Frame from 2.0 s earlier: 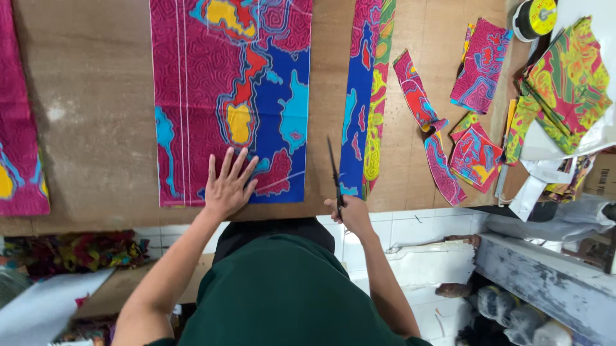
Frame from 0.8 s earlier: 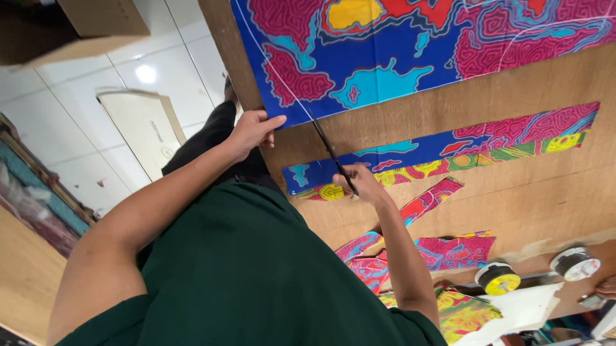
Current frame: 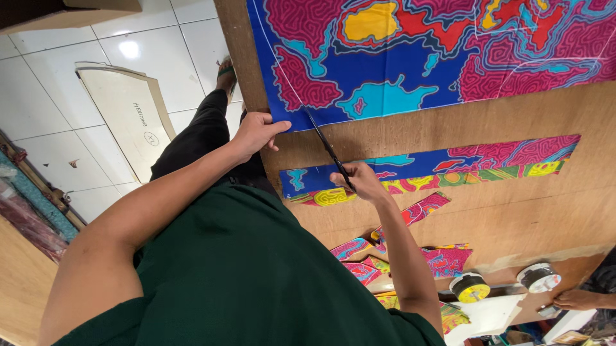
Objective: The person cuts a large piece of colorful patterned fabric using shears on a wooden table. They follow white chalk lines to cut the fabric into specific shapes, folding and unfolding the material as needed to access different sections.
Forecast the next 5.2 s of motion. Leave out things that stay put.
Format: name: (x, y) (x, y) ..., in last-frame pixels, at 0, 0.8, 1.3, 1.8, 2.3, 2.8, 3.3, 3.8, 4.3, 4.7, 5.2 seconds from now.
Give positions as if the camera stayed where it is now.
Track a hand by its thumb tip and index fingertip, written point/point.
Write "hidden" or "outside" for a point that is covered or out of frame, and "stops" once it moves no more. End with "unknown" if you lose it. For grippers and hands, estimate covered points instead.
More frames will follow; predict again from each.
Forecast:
black tailor's shears: (330, 150) (319, 123) (301, 96) (291, 79) (281, 62) (270, 45) (261, 21) (327, 90) (406, 76) (421, 39) (426, 52)
large magenta and blue patterned fabric panel: (433, 29) (429, 3) outside outside outside outside outside outside outside outside outside
blue curved fabric offcut: hidden (290, 114) (285, 109) (283, 102) (286, 105) (292, 119) (297, 115) (277, 84) hidden hidden hidden
left hand: (289, 123)/(286, 132) (293, 121)/(289, 132) (292, 121)/(289, 130) (293, 123)/(295, 131) (298, 128)/(300, 130) (299, 132)/(300, 136) (305, 134)/(305, 139) (261, 118)/(258, 121) unknown
right hand: (329, 177)/(339, 183) (317, 149)/(334, 159) (300, 124)/(315, 139) (287, 107)/(299, 124) (276, 84)/(290, 108) (264, 59)/(279, 86) (253, 33)/(271, 66) (308, 114)/(326, 128) (383, 73)/(366, 90) (397, 32)/(370, 46) (396, 51)/(375, 77)

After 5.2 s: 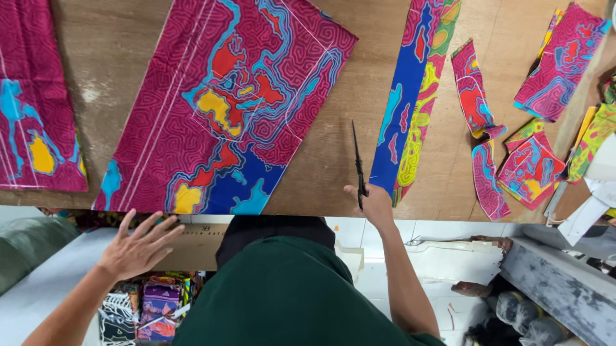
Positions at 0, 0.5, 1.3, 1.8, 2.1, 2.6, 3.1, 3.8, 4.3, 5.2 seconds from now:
black tailor's shears: (359, 166) (351, 181) (341, 165) (338, 166) (333, 167) (324, 169) (315, 162) (287, 157) (288, 140) (302, 110)
large magenta and blue patterned fabric panel: (217, 130) (228, 130) stops
left hand: (174, 248)/(185, 221) (285, 106)/(290, 79) (291, 102)/(298, 77) (290, 102)/(296, 78) (289, 102)/(297, 77) (294, 95)/(299, 69) (320, 51)/(323, 37) (318, 50)/(329, 28) stops
right hand: (346, 188)/(358, 203) (344, 199)/(347, 210) (343, 183)/(357, 188) (337, 184)/(354, 191) (332, 183)/(349, 192) (318, 183)/(330, 193) (309, 175)/(315, 188) (275, 164)/(272, 180) (275, 145)/(269, 164) (290, 111)/(281, 130)

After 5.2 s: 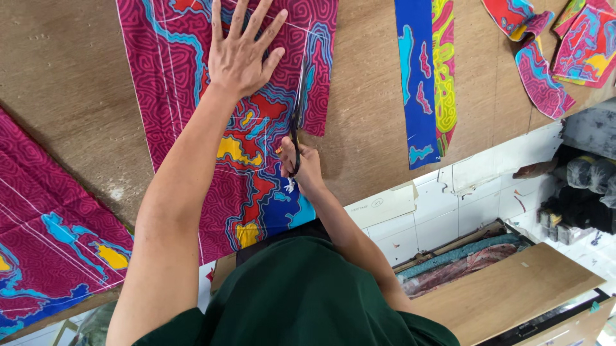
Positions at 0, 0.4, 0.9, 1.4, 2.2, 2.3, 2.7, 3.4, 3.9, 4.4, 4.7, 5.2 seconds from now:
black tailor's shears: (295, 120) (296, 103) (301, 81) (320, 80) (384, 53) (378, 50) (359, 72) (359, 72) (359, 72) (359, 72) (359, 72) (366, 127)
large magenta and blue patterned fabric panel: (234, 171) (234, 171) (234, 171) (234, 171) (234, 171) (234, 171) (218, 176) (224, 148) (205, 103) (155, 54) (179, 65) (179, 65)
magenta fabric offcut: (321, 77) (321, 77) (321, 77) (321, 77) (245, 288) (240, 298) hidden hidden hidden hidden hidden hidden
left hand: (282, 48)/(285, 10) (282, 48)/(285, 9) (283, 51)/(285, 8) (285, 55)/(285, 10) (238, 280)/(227, 271) (237, 289)/(219, 282) (184, 258)/(161, 258) (197, 255)/(203, 258) (27, 154)/(24, 165) (220, 67)/(181, 16) (285, 156)/(272, 131) (299, 173)/(290, 151)
right hand: (286, 138)/(285, 157) (288, 121)/(286, 143) (297, 96)/(288, 122) (306, 101)/(305, 119) (353, 79)/(390, 64) (355, 81)/(388, 66) (299, 29)/outside outside (370, 46)/(384, 39) (343, 158)/(345, 157) (359, 81)/(362, 59) (362, 134)/(370, 119)

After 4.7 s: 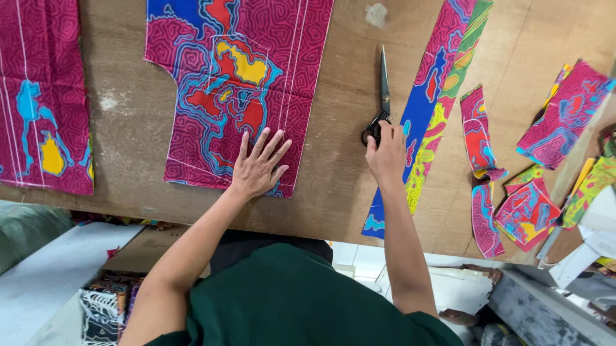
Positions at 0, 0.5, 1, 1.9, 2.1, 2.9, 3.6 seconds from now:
black tailor's shears: (385, 106) (363, 164) (325, 234) (299, 273) (297, 271) (273, 253) (256, 248)
left hand: (284, 164)/(287, 138) (288, 185)/(292, 161) (270, 272)/(268, 259) (265, 265)/(273, 266) (265, 261)/(271, 266) (253, 234)/(258, 241) (235, 207)/(246, 189)
right hand: (370, 138)/(381, 123) (353, 181)/(364, 174) (328, 252)/(336, 253) (307, 287)/(321, 285) (306, 287)/(321, 284) (270, 275)/(275, 278) (246, 265)/(250, 270)

